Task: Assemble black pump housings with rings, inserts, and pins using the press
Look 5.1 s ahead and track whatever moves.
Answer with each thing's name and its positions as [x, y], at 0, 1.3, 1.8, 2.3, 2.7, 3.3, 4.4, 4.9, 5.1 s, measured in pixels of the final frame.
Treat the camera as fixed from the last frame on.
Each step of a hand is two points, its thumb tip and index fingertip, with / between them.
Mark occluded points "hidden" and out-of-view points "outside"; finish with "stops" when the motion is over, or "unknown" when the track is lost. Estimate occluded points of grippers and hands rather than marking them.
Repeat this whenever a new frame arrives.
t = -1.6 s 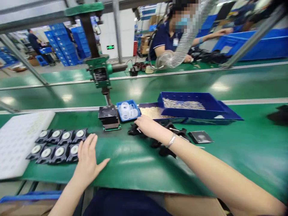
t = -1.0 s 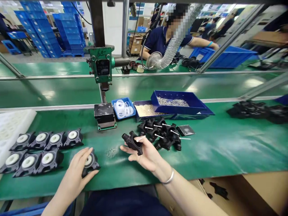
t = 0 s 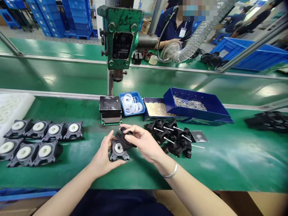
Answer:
black pump housing with white rotor: [118, 149] [112, 153] [113, 154] [108, 107] [111, 98] [113, 117] [138, 143] stops
black pump cover with white shaft: [127, 138] [121, 149] [119, 148] [109, 99] [112, 92] [115, 107] [138, 137] stops
press lever with red knob: [156, 15] hidden hidden outside [162, 66] outside outside stops
left hand: [123, 160]/[112, 131] [123, 163]/[112, 133] [121, 162]/[119, 145] [112, 111]/[107, 94] [114, 104]/[109, 89] [119, 126]/[114, 105] [187, 96]/[184, 94] [190, 96]/[185, 94] [194, 90]/[193, 93]
right hand: [125, 137]/[126, 135] [114, 154]/[118, 149] [112, 156]/[115, 139] unknown

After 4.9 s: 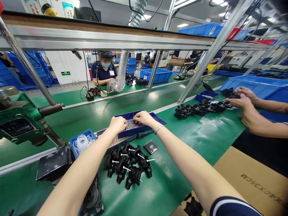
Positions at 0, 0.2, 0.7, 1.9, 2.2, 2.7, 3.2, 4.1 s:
small silver screw: hidden [126, 121] [86, 186] outside stops
small silver screw: hidden [137, 114] [111, 169] [101, 208] stops
left hand: [130, 124]/[127, 123] [126, 121]/[128, 122] [85, 187]/[83, 189] [81, 193]/[83, 182] [81, 182]/[84, 173] [126, 128]/[125, 129] [130, 126]/[128, 127] [70, 192]/[75, 184]
right hand: [134, 118]/[134, 120] [136, 115]/[134, 115] [114, 172]/[109, 174] [105, 215]/[97, 208] [107, 210]/[99, 203] [134, 124]/[135, 124] [133, 118]/[134, 118] [99, 185]/[91, 184]

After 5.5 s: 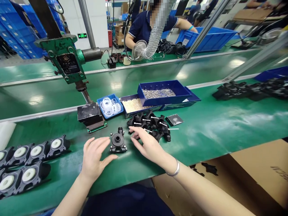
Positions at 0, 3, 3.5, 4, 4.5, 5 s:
black pump housing with white rotor: [118, 145] [227, 87] hidden hidden hidden hidden
black pump cover with white shaft: [118, 139] [229, 83] hidden hidden hidden hidden
right hand: [134, 139]/[129, 128] [218, 88]/[234, 84] unknown

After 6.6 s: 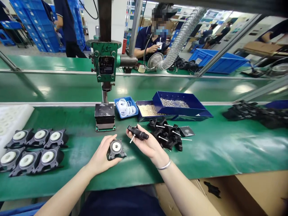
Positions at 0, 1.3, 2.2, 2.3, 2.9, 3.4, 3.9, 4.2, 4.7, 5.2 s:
black pump housing with white rotor: [117, 148] [116, 150] [113, 153] [113, 153] [113, 153] [112, 154] [101, 113] [103, 107] [103, 104] [130, 144]
black pump cover with white shaft: [138, 133] [120, 140] [123, 149] [123, 148] [123, 148] [119, 148] [104, 106] [104, 101] [103, 96] [129, 138]
press lever with red knob: [135, 27] [135, 27] [135, 27] [135, 27] [135, 27] [135, 27] outside [148, 53] [150, 67] outside
left hand: [119, 158]/[118, 136] [122, 161]/[112, 133] [122, 163]/[111, 134] [122, 163]/[111, 134] [122, 163]/[111, 134] [120, 164]/[116, 145] [108, 123]/[101, 106] [109, 113]/[102, 99] [109, 109]/[101, 96] [128, 148]/[129, 136]
right hand: [137, 125]/[136, 128] [121, 136]/[117, 135] [119, 152]/[115, 148] [119, 152]/[116, 148] [118, 153]/[115, 148] [117, 152]/[115, 138] outside unknown

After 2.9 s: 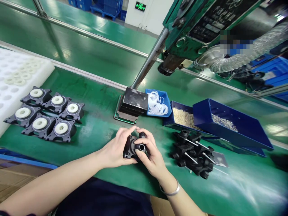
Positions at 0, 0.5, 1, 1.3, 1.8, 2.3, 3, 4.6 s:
black pump housing with white rotor: [130, 148] [130, 150] [142, 99] [142, 90] [145, 85] [151, 145] [162, 148] [162, 148]
black pump cover with white shaft: [141, 146] [139, 146] [148, 88] [147, 80] [151, 73] [155, 139] [165, 142] [165, 142]
left hand: [135, 161]/[135, 126] [133, 161]/[136, 141] [143, 115]/[143, 88] [145, 101]/[142, 78] [150, 96]/[143, 73] [146, 148]/[154, 137] [235, 108]/[231, 105] [162, 134]/[161, 134]
right hand: [137, 151]/[134, 145] [136, 150]/[139, 133] unknown

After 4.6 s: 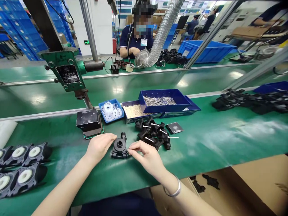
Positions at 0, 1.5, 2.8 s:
small silver screw: [115, 139] hidden [112, 156]
left hand: [114, 139]/[116, 139] [152, 105]/[151, 107] [111, 144]/[109, 143]
right hand: [129, 150]/[130, 151] [152, 91]/[159, 99] [127, 138]/[125, 138]

